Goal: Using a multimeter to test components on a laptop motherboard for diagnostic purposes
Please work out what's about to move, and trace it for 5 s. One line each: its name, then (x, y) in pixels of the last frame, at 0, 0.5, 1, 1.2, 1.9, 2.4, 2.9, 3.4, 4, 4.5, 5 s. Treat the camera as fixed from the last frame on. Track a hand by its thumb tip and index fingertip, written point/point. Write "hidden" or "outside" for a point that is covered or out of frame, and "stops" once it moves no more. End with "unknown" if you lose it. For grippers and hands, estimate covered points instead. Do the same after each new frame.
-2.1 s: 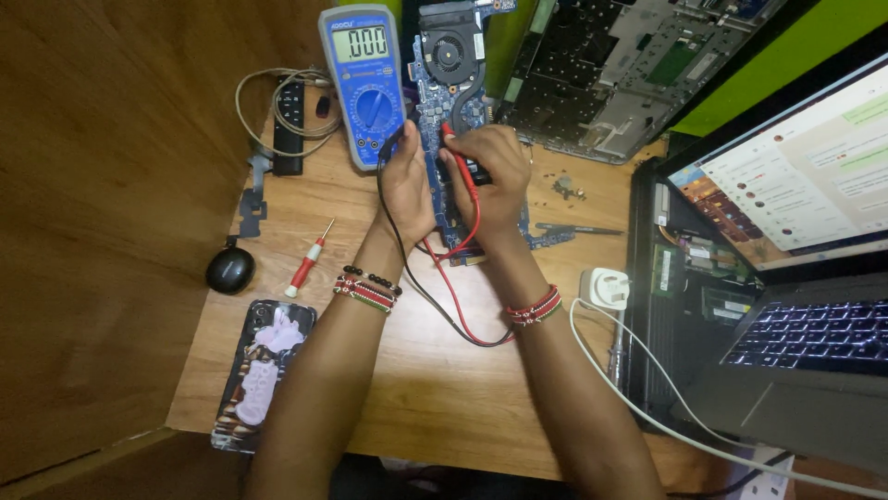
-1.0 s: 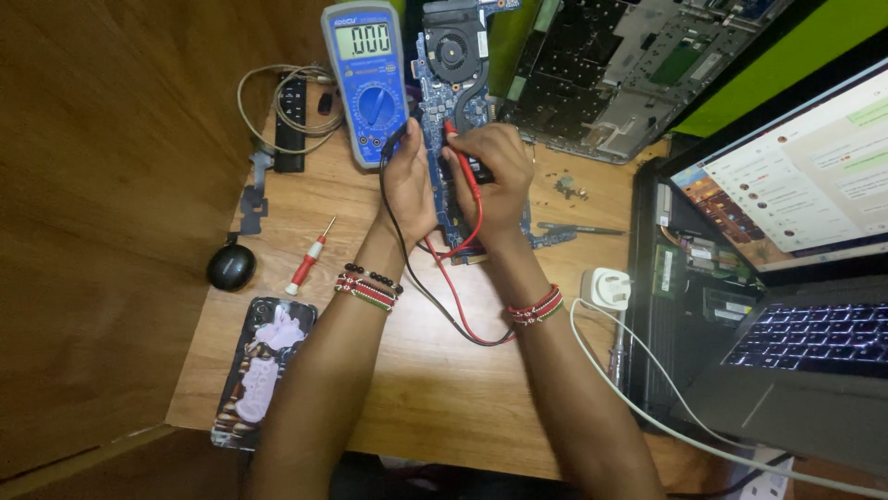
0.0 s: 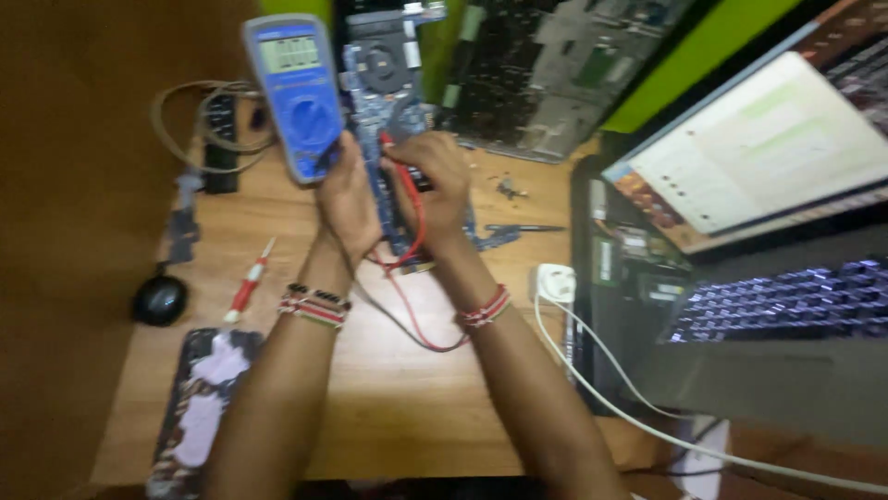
blue laptop motherboard with fan: (391, 125) (392, 125) (406, 124) (406, 125) (372, 138) (377, 143) (378, 142) stops
red multimeter probe: (398, 164) (409, 172) (415, 167) (416, 166) (401, 156) (409, 165) (417, 163) (415, 165) (393, 175) (387, 174) (384, 171)
black multimeter probe: (330, 156) (325, 154) (344, 152) (344, 151) (316, 161) (319, 161) (326, 153) (338, 153) (320, 154) (314, 133) (316, 131)
left hand: (348, 126)/(370, 114) (333, 147)/(355, 143) (357, 126)/(399, 117) (354, 124)/(400, 114) (322, 138)/(380, 120) (327, 142)/(391, 116) (336, 143)/(396, 117) (354, 131)/(395, 119) (344, 114)/(384, 131) (327, 115)/(375, 135) (325, 118)/(374, 133)
right hand: (381, 160)/(384, 153) (392, 167)/(392, 159) (401, 163)/(400, 156) (398, 163)/(399, 156) (388, 151)/(383, 144) (396, 157)/(405, 156) (405, 152)/(409, 152) (398, 154)/(405, 152) (377, 167)/(387, 171) (369, 167)/(377, 170) (368, 165)/(377, 167)

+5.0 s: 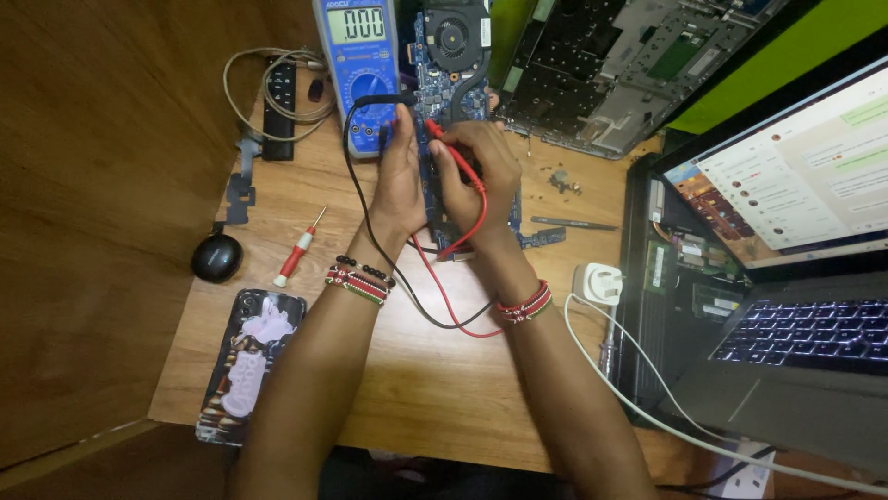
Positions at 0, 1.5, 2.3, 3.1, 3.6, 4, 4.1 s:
red multimeter probe: (450, 147) (451, 147) (449, 145) (463, 137) stops
black multimeter probe: (387, 99) (388, 100) (387, 100) (396, 107) (413, 135) (429, 138) (430, 138)
left hand: (399, 86)/(444, 106) (393, 90)/(443, 95) (391, 91)/(440, 102) (397, 107)/(444, 105) (392, 104)/(445, 90) (432, 122)/(445, 105) (431, 121)/(445, 107)
right hand: (434, 140)/(442, 142) (435, 139)/(442, 140) (434, 138)/(440, 140) (446, 129)/(450, 123) (455, 128)/(456, 120) stops

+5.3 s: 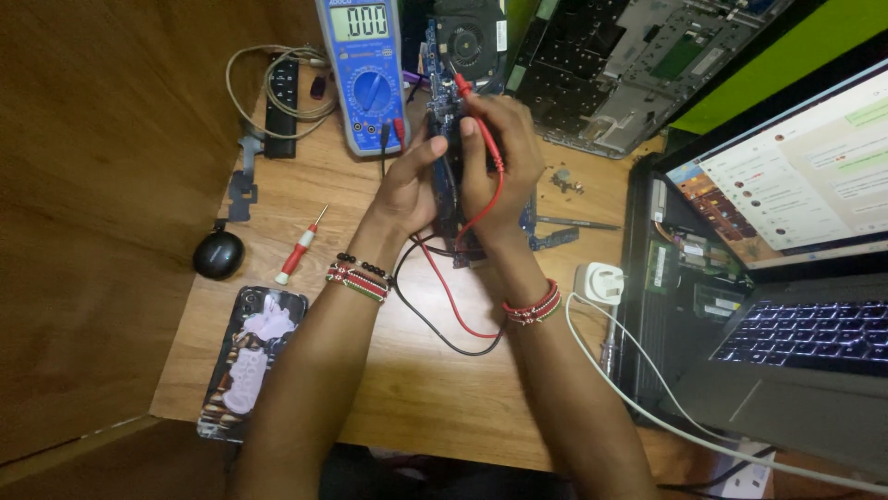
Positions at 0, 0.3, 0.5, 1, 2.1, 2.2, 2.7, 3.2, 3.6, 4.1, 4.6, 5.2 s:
red multimeter probe: (476, 111) (470, 107) (464, 106) (463, 102) (468, 102) (469, 102) (471, 100) stops
right hand: (471, 120)/(467, 102) (466, 121)/(462, 94) (458, 120)/(457, 90) (462, 118)/(459, 84) (467, 113)/(460, 94) (464, 112)/(456, 90) (469, 112)/(459, 79) stops

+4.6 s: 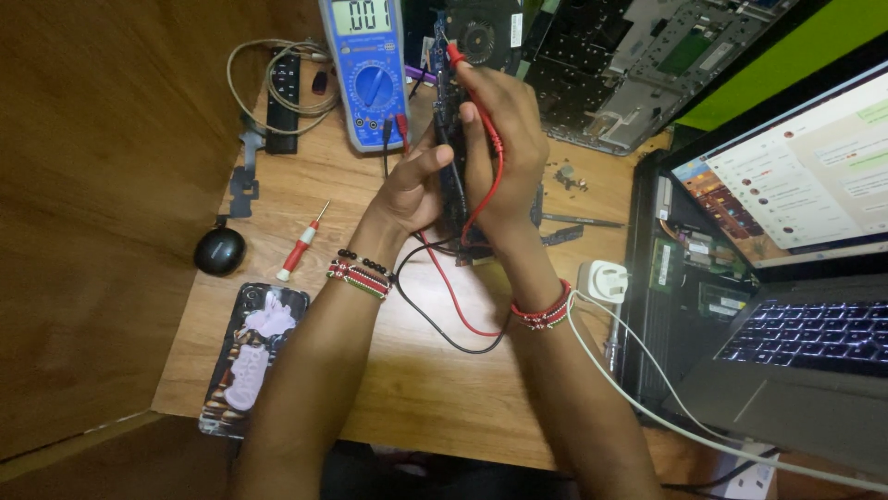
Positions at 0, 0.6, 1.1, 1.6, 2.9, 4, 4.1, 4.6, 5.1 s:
right hand: (468, 104)/(462, 70) (472, 104)/(460, 72) (471, 105)/(460, 71) (472, 95)/(464, 60) (475, 95)/(464, 60) (475, 95)/(465, 66) (476, 95)/(466, 64) (464, 103)/(453, 76) (463, 106)/(441, 82)

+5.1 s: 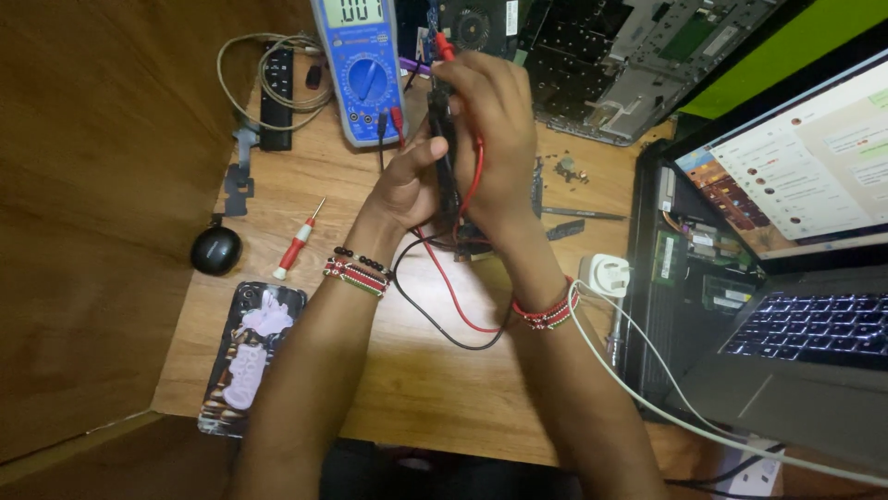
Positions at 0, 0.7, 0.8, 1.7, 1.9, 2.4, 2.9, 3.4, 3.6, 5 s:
blue laptop motherboard with fan: (444, 94) (472, 35) (473, 34) (474, 34) (463, 32) (132, 33) (118, 30) (173, 45) (266, 51) (456, 49)
red multimeter probe: (455, 78) (454, 81) (455, 80) (456, 88) (440, 90) (103, 129) (91, 119) (139, 126) (230, 119) (418, 85)
left hand: (443, 142)/(461, 98) (442, 142)/(463, 94) (443, 142)/(462, 98) (447, 146)/(465, 94) (416, 147)/(430, 82) (120, 171)/(109, 93) (111, 180)/(119, 114) (207, 188)/(217, 132) (264, 186)/(274, 133) (429, 137)/(453, 92)
right hand: (459, 96)/(436, 71) (454, 95)/(436, 73) (455, 96)/(439, 75) (445, 103)/(437, 63) (427, 110)/(418, 64) (125, 132)/(92, 77) (110, 140)/(57, 94) (147, 147)/(98, 99) (242, 144)/(200, 93) (431, 106)/(399, 71)

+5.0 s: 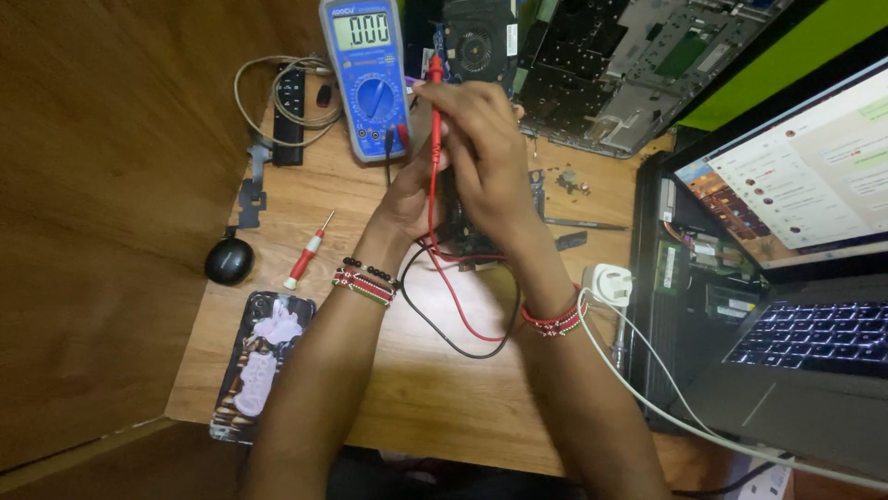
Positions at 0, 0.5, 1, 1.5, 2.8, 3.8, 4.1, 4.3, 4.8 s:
blue laptop motherboard with fan: (469, 69) (470, 70) (470, 70) (473, 71) (483, 131) stops
red multimeter probe: (436, 103) (438, 103) (436, 103) (442, 104) (542, 123) (539, 122) (538, 121) (541, 118) (543, 115)
right hand: (447, 121)/(419, 91) (448, 119)/(421, 86) (445, 120)/(419, 85) (452, 118)/(425, 83) (532, 104)/(536, 105) (527, 102)/(529, 105) (527, 101)/(529, 103) (528, 99)/(530, 101) (531, 99)/(537, 96)

